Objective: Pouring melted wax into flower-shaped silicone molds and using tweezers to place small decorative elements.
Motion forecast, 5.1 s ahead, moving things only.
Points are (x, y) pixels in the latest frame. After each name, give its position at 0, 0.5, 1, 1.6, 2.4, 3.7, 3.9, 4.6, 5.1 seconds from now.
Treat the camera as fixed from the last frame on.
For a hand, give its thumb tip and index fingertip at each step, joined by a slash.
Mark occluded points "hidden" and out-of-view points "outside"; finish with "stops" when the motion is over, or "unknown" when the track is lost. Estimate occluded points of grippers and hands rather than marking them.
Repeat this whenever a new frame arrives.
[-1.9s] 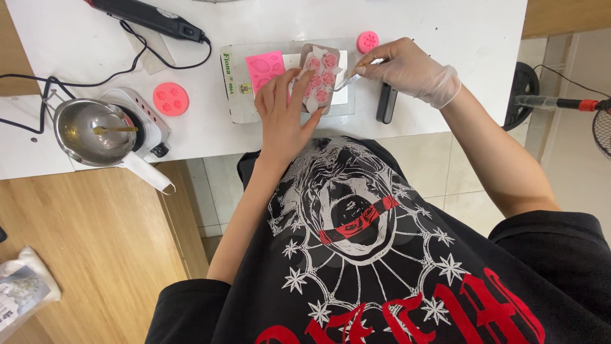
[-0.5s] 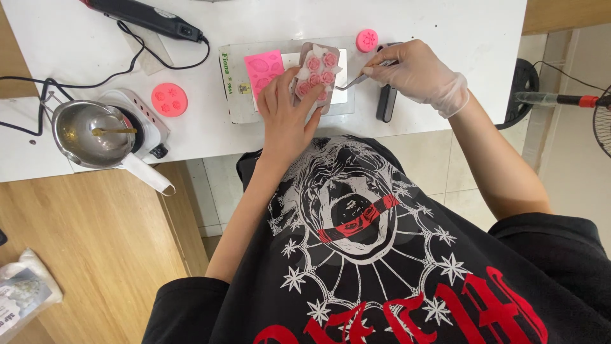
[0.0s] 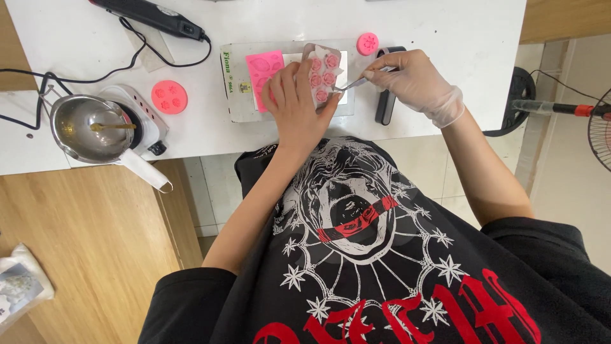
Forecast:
curved metal tweezers: (357, 82) (361, 82) (359, 78) (348, 102) (346, 91) (340, 88) stops
left hand: (337, 95)/(307, 61) (333, 93)/(302, 62) (331, 93)/(301, 62) (340, 107)/(335, 95) (329, 108)/(296, 66) stops
right hand: (368, 77)/(366, 74) (373, 77)/(371, 77) (372, 75)/(369, 76) (363, 106)/(357, 102) (354, 99)/(351, 90) (352, 96)/(350, 91) stops

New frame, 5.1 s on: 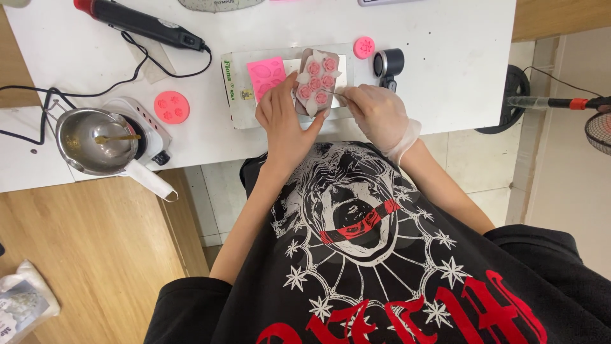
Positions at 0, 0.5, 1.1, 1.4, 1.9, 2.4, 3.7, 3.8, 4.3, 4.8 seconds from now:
curved metal tweezers: (335, 94) (335, 94) (335, 93) (347, 87) (349, 88) (349, 89) (341, 96) stops
left hand: (324, 114)/(292, 75) (325, 115)/(293, 75) (325, 112)/(288, 74) (333, 101)/(295, 63) (337, 92)/(304, 57) (336, 94)/(302, 58) (334, 98)/(302, 62) stops
right hand: (345, 102)/(344, 97) (345, 101)/(343, 95) (342, 100)/(344, 96) (352, 95)/(349, 89) (358, 97)/(355, 89) (359, 97)/(356, 91) (350, 103)/(347, 99) (350, 103)/(354, 103) (348, 100)/(353, 101) (345, 99)/(351, 99)

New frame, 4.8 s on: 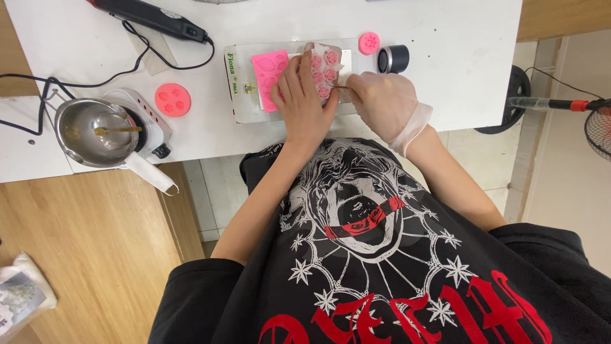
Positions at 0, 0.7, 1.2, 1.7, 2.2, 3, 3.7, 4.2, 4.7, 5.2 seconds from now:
wax tablet decorated with pink roses: (323, 73) (323, 72) (326, 65) (322, 64) (304, 68) (298, 73) (304, 78) (310, 66) (307, 48) (307, 71)
curved metal tweezers: (344, 87) (358, 86) (381, 66) (407, 56) (409, 48) (399, 55) (398, 43) (415, 58) (381, 85) (393, 81)
left hand: (336, 91)/(305, 53) (339, 87)/(305, 51) (337, 88)/(305, 53) (334, 96)/(299, 58) (319, 103)/(277, 73) (314, 96)/(274, 71) (317, 105)/(278, 70) (325, 107)/(287, 66) (314, 117)/(287, 72) (316, 117)/(287, 76)
right hand: (349, 91)/(355, 91) (362, 90)/(371, 93) (380, 74)/(385, 74) (404, 60)/(407, 59) (404, 53)/(410, 50) (395, 59)/(399, 56) (396, 48)/(400, 44) (408, 59)/(412, 59) (380, 86)/(378, 90) (391, 84)/(388, 85)

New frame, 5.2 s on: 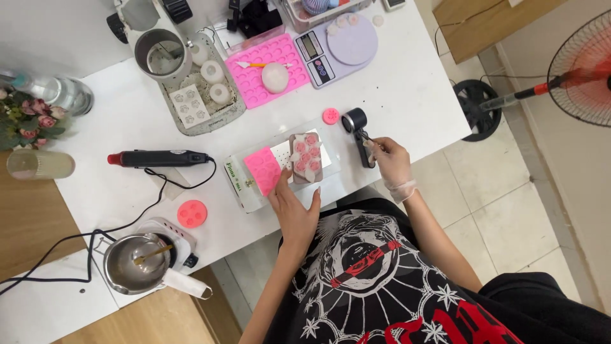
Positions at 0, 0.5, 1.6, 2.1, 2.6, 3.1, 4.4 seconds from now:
curved metal tweezers: (368, 141) (384, 108) (361, 70) (239, 197) (271, 165) (300, 126) (333, 107)
steel melting pot with white handle: (136, 263) (136, 263) (160, 243) (161, 246) (208, 193) (223, 170) (221, 171)
long gold spoon: (153, 254) (153, 254) (153, 254) (153, 254) (219, 195) (257, 163) (293, 152)
left hand: (318, 192)/(284, 171) (299, 196)/(265, 197) (208, 261)/(221, 245) (210, 255)/(232, 254) (262, 219)/(285, 222) (271, 204)/(292, 214) (267, 205)/(282, 212)
right hand: (368, 144)/(366, 145) (383, 114)/(378, 116) (347, 78)/(343, 96) (229, 210)/(227, 216) (257, 177)/(264, 181) (288, 129)/(305, 135) (324, 115)/(334, 124)

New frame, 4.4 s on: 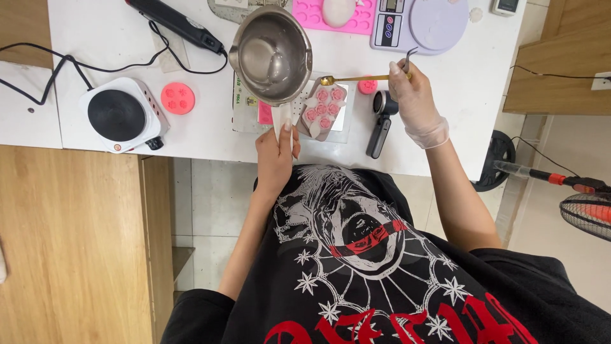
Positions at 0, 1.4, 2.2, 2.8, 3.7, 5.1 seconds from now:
wax tablet decorated with pink roses: (324, 108) (324, 108) (324, 108) (324, 108) (324, 108) (307, 128)
curved metal tweezers: (408, 62) (390, 83) (349, 51) (486, 57) (442, 62) (345, 95)
steel melting pot with white handle: (271, 55) (273, 59) (254, 65) (122, 123) (91, 128) (91, 128)
long gold spoon: (359, 78) (349, 83) (113, 120) stops
left hand: (287, 123)/(295, 140) (288, 123)/(295, 141) (275, 126)/(287, 144) (165, 156)/(178, 156) (307, 145)/(263, 121) (299, 144)/(309, 89)
right hand: (393, 66)/(395, 81) (375, 82)/(387, 88) (330, 72)/(338, 77) (473, 57)/(456, 70) (426, 42)/(422, 53) (346, 106)/(345, 103)

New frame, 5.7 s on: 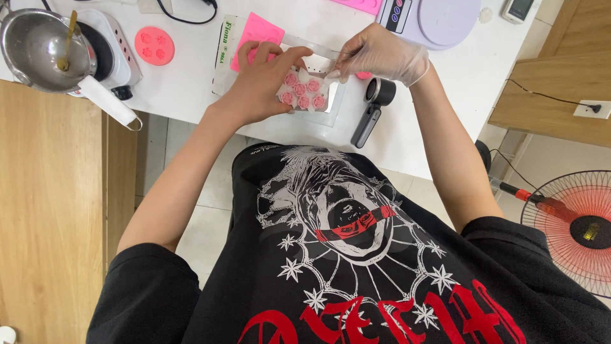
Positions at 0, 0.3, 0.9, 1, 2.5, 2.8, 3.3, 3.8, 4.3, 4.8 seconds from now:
wax tablet decorated with pink roses: (303, 92) (304, 92) (304, 92) (304, 92) (306, 88) (314, 84) (317, 76) stops
curved metal tweezers: (336, 67) (334, 66) (334, 65) (334, 64) (361, 27) (390, 63) (385, 88) (385, 85) (393, 83) (403, 75)
left hand: (291, 114)/(309, 53) (292, 114)/(310, 53) (291, 114)/(314, 70) (291, 113)/(314, 71) (297, 110)/(303, 49) (308, 112)/(295, 47) (328, 104)/(279, 59) (323, 124)/(288, 77) (319, 123)/(294, 89) (315, 121)/(297, 86)
right hand: (337, 73)/(337, 67) (333, 74)/(334, 69) (332, 77)/(332, 67) (331, 76)/(332, 67) (347, 41)/(350, 44) (377, 63)/(366, 73) (375, 86)/(360, 103) (371, 82)/(358, 97) (381, 83)/(370, 93) (393, 78)/(378, 83)

